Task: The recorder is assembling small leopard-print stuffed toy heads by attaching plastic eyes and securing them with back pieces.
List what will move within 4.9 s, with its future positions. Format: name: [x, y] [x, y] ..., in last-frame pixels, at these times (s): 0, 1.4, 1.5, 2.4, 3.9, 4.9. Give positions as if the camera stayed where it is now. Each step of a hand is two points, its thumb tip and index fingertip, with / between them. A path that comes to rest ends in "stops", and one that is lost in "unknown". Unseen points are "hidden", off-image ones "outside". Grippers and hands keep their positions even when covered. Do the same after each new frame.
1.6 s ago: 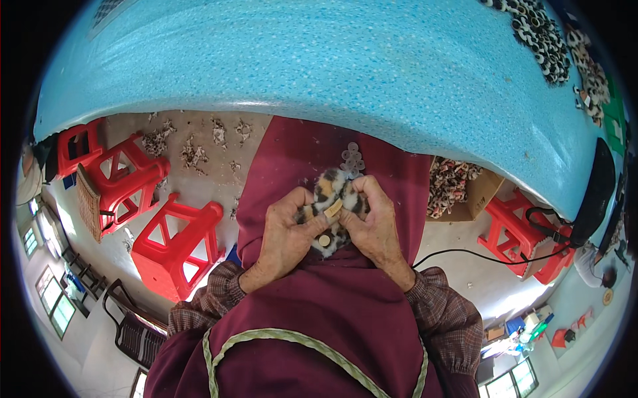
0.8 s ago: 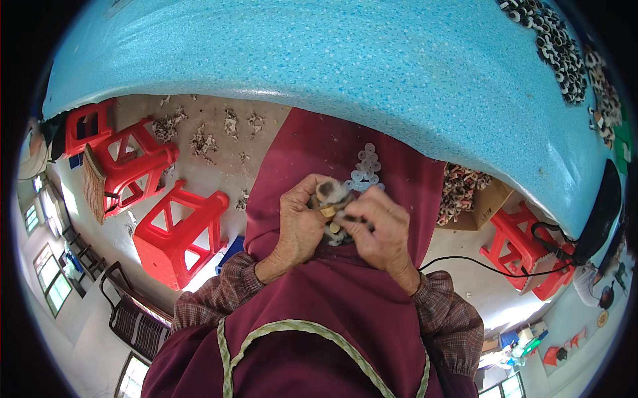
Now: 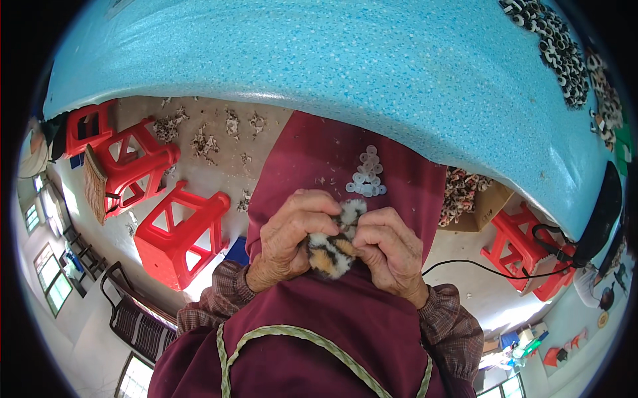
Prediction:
leopard-print plush toy: [336, 242] [338, 226] [339, 225] [336, 219] [362, 220] [342, 204]
left hand: [328, 232]/[334, 225] [341, 224]/[346, 203] [340, 223]/[344, 202] [325, 199]/[321, 186] [350, 211]/[348, 219] [345, 197]/[344, 177]
right hand: [351, 244]/[357, 238] [363, 219]/[365, 220] [362, 219]/[364, 220] [346, 220]/[362, 210] [366, 208]/[369, 189] [377, 202]/[390, 188]

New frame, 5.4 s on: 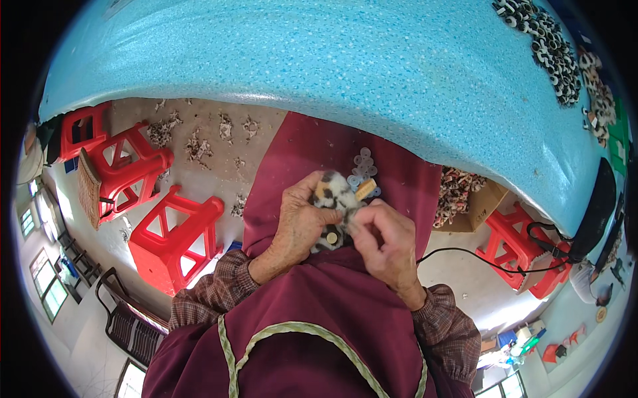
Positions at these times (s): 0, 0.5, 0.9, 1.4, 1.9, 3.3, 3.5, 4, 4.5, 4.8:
leopard-print plush toy: [335, 210] [340, 210] [349, 199] [338, 231] [336, 221] [350, 216] [348, 222] [354, 213] [338, 197] [340, 193]
pile of black-and-white plastic eyes: [549, 48] [549, 48] [549, 48] [549, 48] [549, 48] [549, 48] [549, 48] [549, 48] [529, 39] [530, 41]
left hand: [340, 209]/[339, 185] [341, 209]/[334, 181] [352, 224]/[348, 196] [322, 187]/[339, 198] [326, 209]/[344, 195] [344, 211]/[354, 193] [347, 221]/[355, 201] [353, 198]/[363, 182] [339, 181]/[345, 168] [341, 177]/[348, 166]
right hand: [353, 223]/[361, 220] [361, 218]/[359, 207] [356, 217]/[358, 206] [353, 206]/[352, 188] [351, 199]/[351, 199] [371, 203]/[370, 195] [365, 200]/[365, 200] [593, 140]/[591, 132] [558, 41]/[552, 27] [538, 36]/[534, 21]

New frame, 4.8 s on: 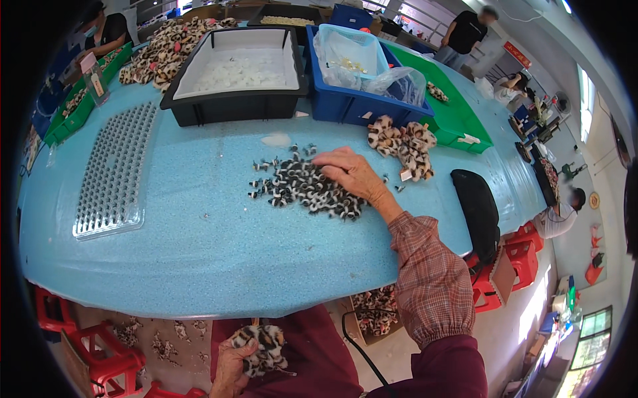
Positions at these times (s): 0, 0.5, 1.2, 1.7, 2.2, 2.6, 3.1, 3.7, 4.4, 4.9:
leopard-print plush toy: [259, 350] [259, 353] [261, 352] [261, 360] [266, 364] [265, 360] [266, 358] [269, 366] [272, 395] outside
pile of black-and-white plastic eyes: [312, 186] [301, 214] stops
black-and-white plastic eye: hidden hidden hidden [274, 344] [280, 346] [285, 337] [274, 358] hidden hidden hidden
left hand: [254, 341]/[257, 333] [250, 344]/[251, 337] [248, 341]/[254, 333] [249, 346]/[261, 344] [256, 354]/[266, 348] [256, 351]/[265, 345] [265, 358]/[263, 348] [281, 375]/[269, 356] [272, 392]/[268, 384] outside/[269, 394]
right hand: [322, 170]/[315, 160] [348, 186]/[343, 177] [404, 196]/[400, 188] [279, 351]/[272, 341] [279, 349]/[275, 340] [283, 343]/[279, 333] [279, 360]/[276, 350] [283, 365]/[279, 362] [283, 388]/[280, 379] [284, 356]/[280, 353]

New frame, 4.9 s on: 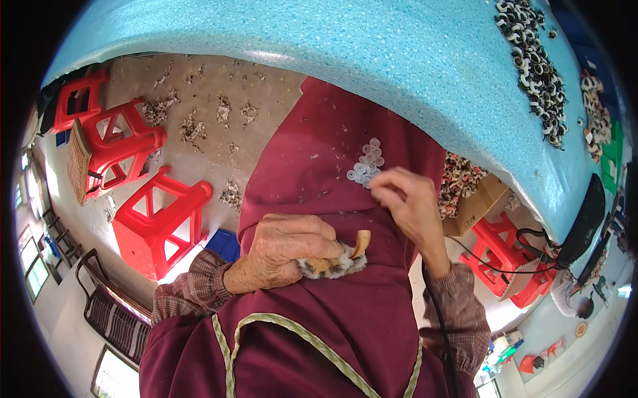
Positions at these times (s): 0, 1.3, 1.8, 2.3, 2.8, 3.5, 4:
leopard-print plush toy: [333, 263] [325, 238] [312, 239] [317, 229] [360, 223] [362, 243] [360, 263]
black-and-white plastic eye: hidden hidden hidden hidden hidden [360, 241] [357, 270]
left hand: [327, 261]/[336, 252] [325, 226]/[330, 208] [311, 238]/[317, 211] [317, 223]/[328, 207] [352, 207]/[364, 195] [357, 231]/[364, 217] [353, 266]/[365, 245]
right hand: [371, 198]/[368, 193] [351, 219]/[340, 210] [325, 249]/[342, 228] [332, 234]/[340, 222] [378, 214]/[380, 209] [387, 239]/[381, 227] [386, 236]/[398, 228]

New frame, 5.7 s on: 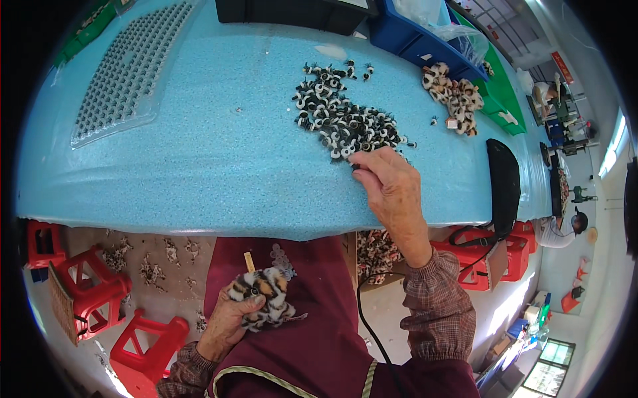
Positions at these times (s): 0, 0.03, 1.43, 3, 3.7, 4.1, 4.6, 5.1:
leopard-print plush toy: [261, 298] [261, 297] [260, 293] [267, 323] [259, 324] [255, 349] stops
black-and-white plastic eye: [356, 166] [356, 166] [281, 291] hidden hidden hidden hidden hidden
left hand: [263, 297]/[265, 278] [263, 297]/[265, 278] [261, 291]/[262, 275] [278, 330]/[268, 308] [272, 329]/[262, 309] [264, 349]/[256, 331] [263, 360]/[258, 346] [254, 357]/[250, 353]
right hand: [361, 172]/[359, 157] [360, 172]/[357, 158] [283, 291]/[277, 283] [279, 312]/[278, 305] [270, 317]/[270, 307] [271, 336]/[272, 332] [277, 349]/[272, 347] [268, 352]/[270, 352]

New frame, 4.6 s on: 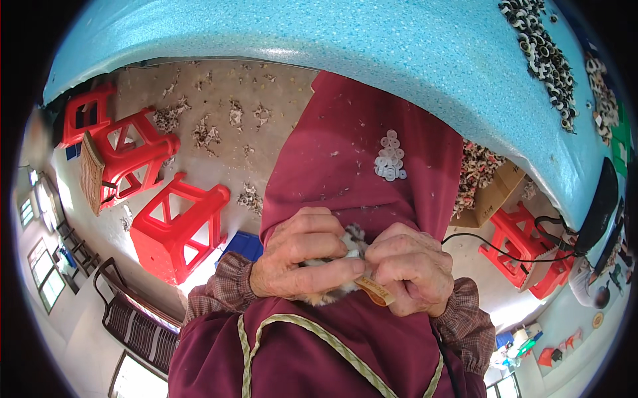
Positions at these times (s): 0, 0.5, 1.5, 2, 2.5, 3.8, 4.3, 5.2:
leopard-print plush toy: [339, 269] [340, 267] [335, 270] [335, 262] [340, 257] [335, 235] [338, 244] [339, 236]
left hand: [341, 279]/[350, 262] [331, 273]/[334, 269] [329, 279]/[332, 272] [321, 275]/[315, 270] [329, 276]/[332, 269] [334, 261]/[327, 267] [325, 267]/[322, 267] [331, 255]/[337, 241]
right hand: [368, 270]/[377, 271] [359, 274]/[373, 279] [356, 278]/[358, 266] [355, 282]/[360, 279] [352, 259]/[355, 252] [355, 282]/[347, 277] [355, 281]/[347, 270] [347, 262]/[347, 259]

